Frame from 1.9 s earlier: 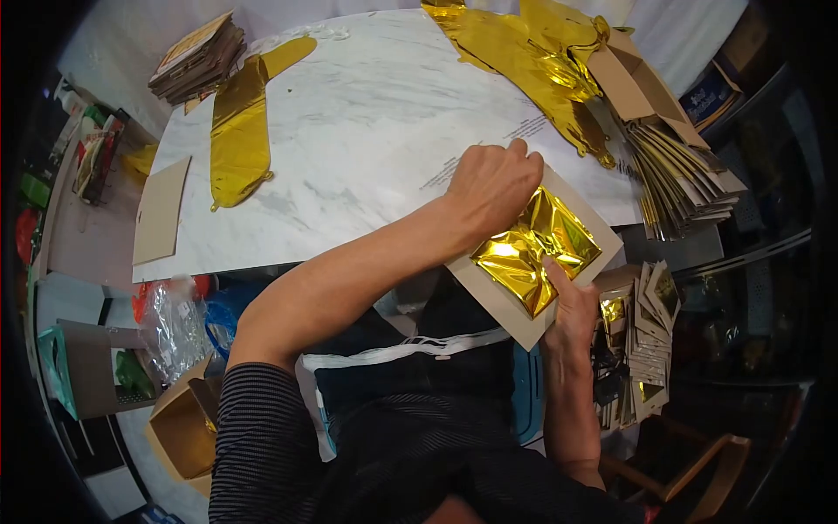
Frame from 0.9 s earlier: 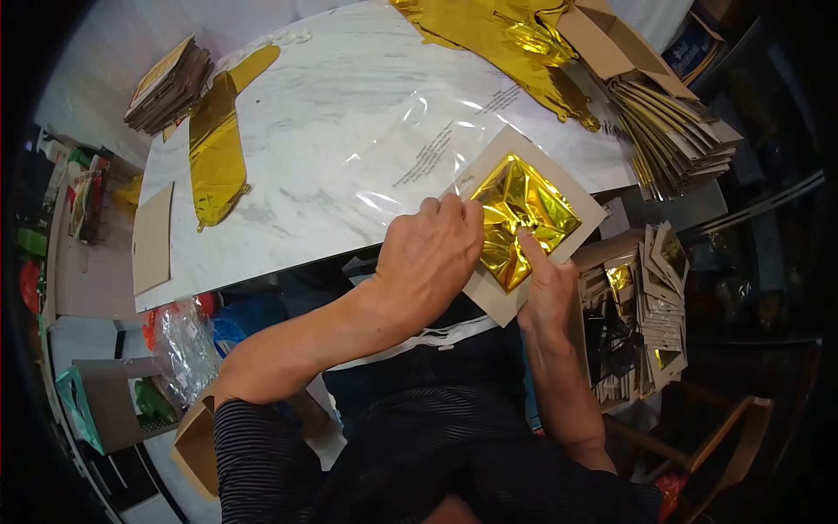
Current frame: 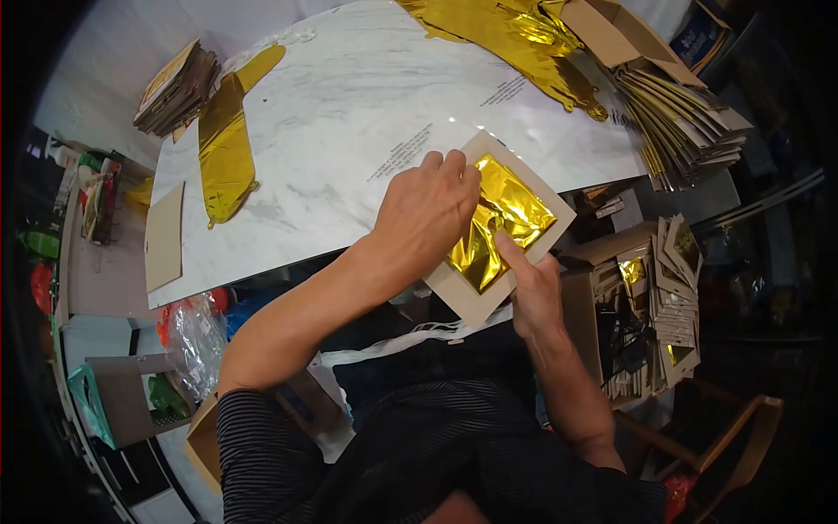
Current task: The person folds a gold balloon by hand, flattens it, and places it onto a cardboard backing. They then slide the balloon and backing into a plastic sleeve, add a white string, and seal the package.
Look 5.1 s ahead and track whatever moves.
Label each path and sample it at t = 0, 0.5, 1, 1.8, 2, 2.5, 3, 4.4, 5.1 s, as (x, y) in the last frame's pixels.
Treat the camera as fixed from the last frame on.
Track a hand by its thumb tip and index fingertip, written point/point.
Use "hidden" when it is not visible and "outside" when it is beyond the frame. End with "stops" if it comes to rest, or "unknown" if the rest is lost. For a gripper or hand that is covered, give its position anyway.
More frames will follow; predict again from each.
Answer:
folded gold foil balloon: (495, 220) (485, 216) (470, 209) (442, 218) (442, 218) (437, 217) (437, 212) (445, 207) (427, 218)
brown cardboard backing card: (483, 227) (471, 218) (463, 215) (440, 217) (440, 216) (434, 220) (438, 216) (442, 212) (423, 223)
clear plastic sleeve with printed warning: (412, 165) (440, 155) (432, 160) (415, 170) (416, 170) (407, 178) (416, 174) (437, 193) (420, 209)
left hand: (458, 200)/(455, 189) (462, 203)/(463, 193) (446, 193)/(446, 179) (465, 204)/(472, 179) (467, 201)/(473, 172) (480, 203)/(478, 181) (493, 203)/(489, 191) (450, 260)/(449, 210) (440, 283)/(453, 278)
right hand: (506, 235)/(503, 225) (487, 254)/(481, 277) (474, 251)/(465, 273) (453, 256)/(448, 283) (453, 257)/(447, 286) (452, 261)/(448, 289) (450, 260)/(446, 288) (484, 239)/(476, 224) (471, 251)/(465, 245)

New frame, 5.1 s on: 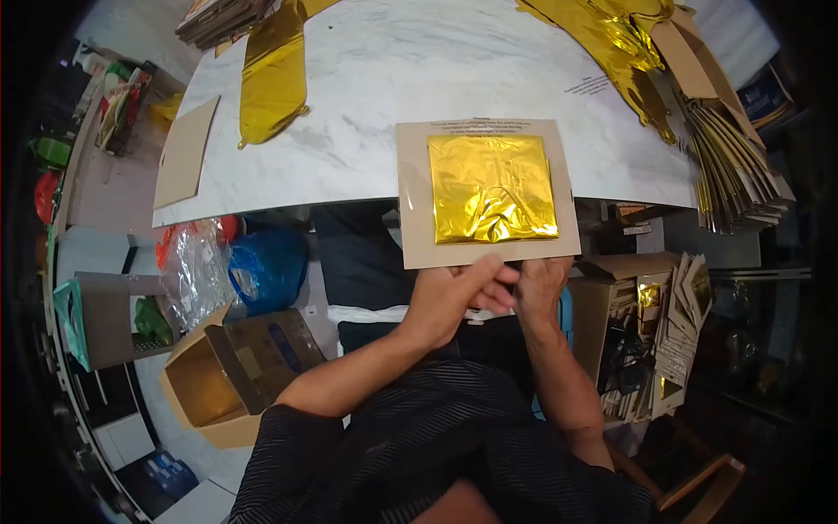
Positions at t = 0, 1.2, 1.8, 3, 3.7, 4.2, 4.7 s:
folded gold foil balloon: (491, 189) (503, 198) (486, 187) (500, 198) (478, 199) (475, 194) (475, 188)
brown cardboard backing card: (486, 193) (496, 204) (480, 189) (493, 193) (472, 190) (469, 182) (467, 178)
clear plastic sleeve with printed warning: (486, 177) (496, 195) (480, 184) (493, 193) (472, 190) (469, 182) (467, 178)
left hand: (495, 259)/(503, 257) (482, 283)/(494, 282) (452, 252)/(465, 247) (465, 265)/(473, 265) (452, 93)/(444, 78) (468, 106)/(468, 113) (466, 94)/(450, 109)
right hand: (526, 234)/(520, 226) (534, 250)/(518, 255) (498, 247)/(488, 241) (510, 268)/(498, 267) (508, 252)/(497, 252) (511, 243)/(498, 248) (517, 239)/(507, 243)

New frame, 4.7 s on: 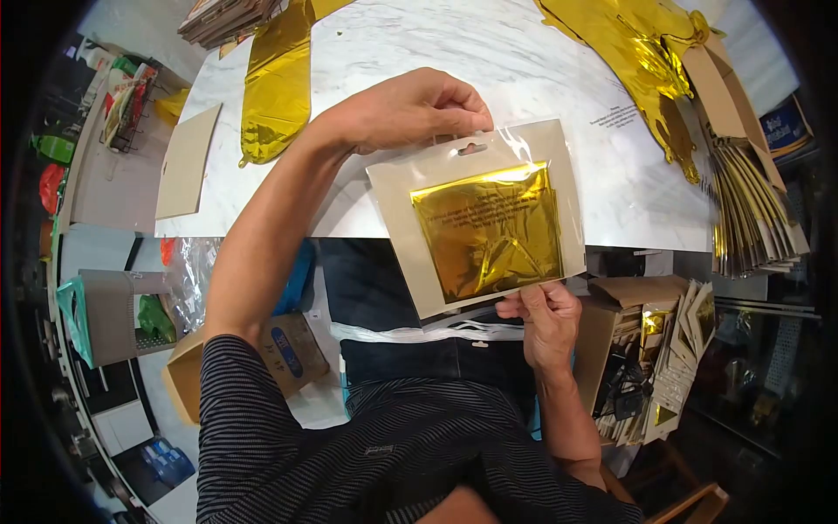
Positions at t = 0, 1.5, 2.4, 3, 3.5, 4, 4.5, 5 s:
folded gold foil balloon: (488, 232) (480, 237) (486, 233) (494, 228) (499, 190) (487, 193) (476, 176) (484, 136)
brown cardboard backing card: (481, 220) (473, 224) (481, 221) (486, 214) (490, 175) (479, 178) (472, 167) (488, 131)
clear plastic sleeve with printed warning: (481, 220) (473, 224) (481, 221) (486, 214) (490, 176) (479, 178) (473, 172) (489, 139)
left hand: (485, 130)/(466, 144) (459, 150)/(441, 157) (489, 138)/(466, 158) (498, 123)/(484, 134) (478, 55)/(485, 90) (462, 79)/(467, 100) (477, 81)/(471, 109) (485, 75)/(478, 44)
right hand: (527, 283)/(516, 286) (523, 285)/(511, 289) (528, 283)/(516, 287) (536, 277)/(525, 280) (544, 258)/(535, 262) (540, 252)/(535, 257) (530, 235)/(515, 245) (577, 234)/(544, 251)

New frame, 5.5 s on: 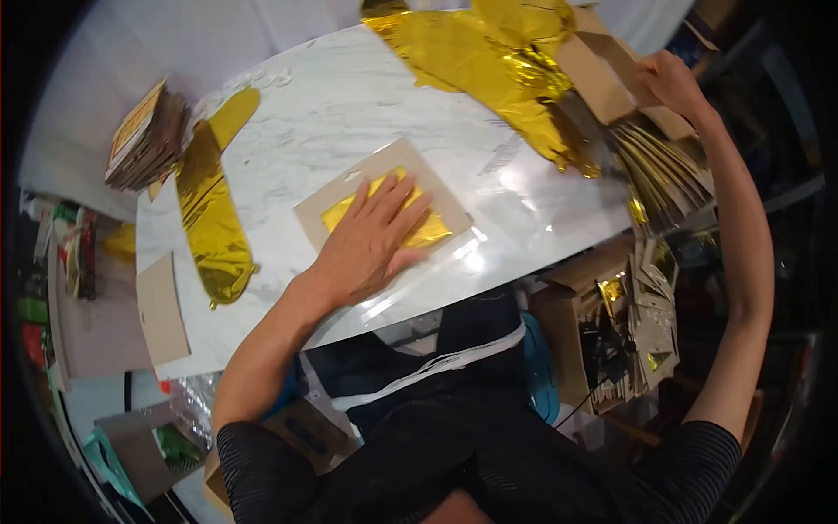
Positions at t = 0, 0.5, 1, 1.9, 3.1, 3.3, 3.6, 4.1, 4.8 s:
left hand: (417, 247)/(423, 196) (312, 166)/(314, 153) (341, 189)/(343, 164) (421, 252)/(426, 204) (421, 260)/(420, 199) (420, 257)/(423, 200) (421, 255)/(432, 206) (429, 259)/(443, 217) (428, 257)/(441, 219)
right hand: (640, 71)/(649, 79) (619, 75)/(625, 78) (649, 51)/(654, 58) (495, 248)/(492, 238) (466, 234)/(475, 235) (463, 235)/(473, 237) (463, 235)/(473, 237) (482, 238)/(479, 233) (513, 266)/(496, 263)

